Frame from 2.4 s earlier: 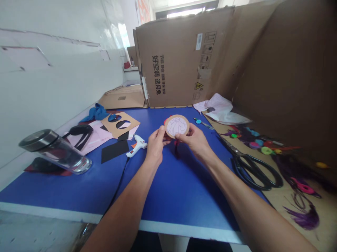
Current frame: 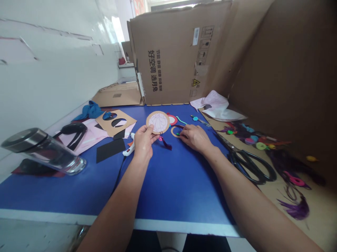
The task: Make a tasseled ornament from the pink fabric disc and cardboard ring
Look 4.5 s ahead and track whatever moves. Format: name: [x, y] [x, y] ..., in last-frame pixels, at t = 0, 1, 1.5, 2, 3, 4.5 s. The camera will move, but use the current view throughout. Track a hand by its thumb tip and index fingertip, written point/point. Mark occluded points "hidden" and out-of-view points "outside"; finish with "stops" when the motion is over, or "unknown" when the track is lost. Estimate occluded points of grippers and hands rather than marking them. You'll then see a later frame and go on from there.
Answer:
cardboard ring: [178, 132] [178, 132] [178, 132] [178, 132] [179, 131] [184, 144]
small cardboard disc: hidden [188, 133] [188, 132] [195, 129] stops
right hand: [179, 136]/[181, 138] [188, 130]/[189, 130] [185, 136]/[193, 132] [193, 130]/[195, 133] [178, 135]/[181, 137] [193, 142]/[191, 141]

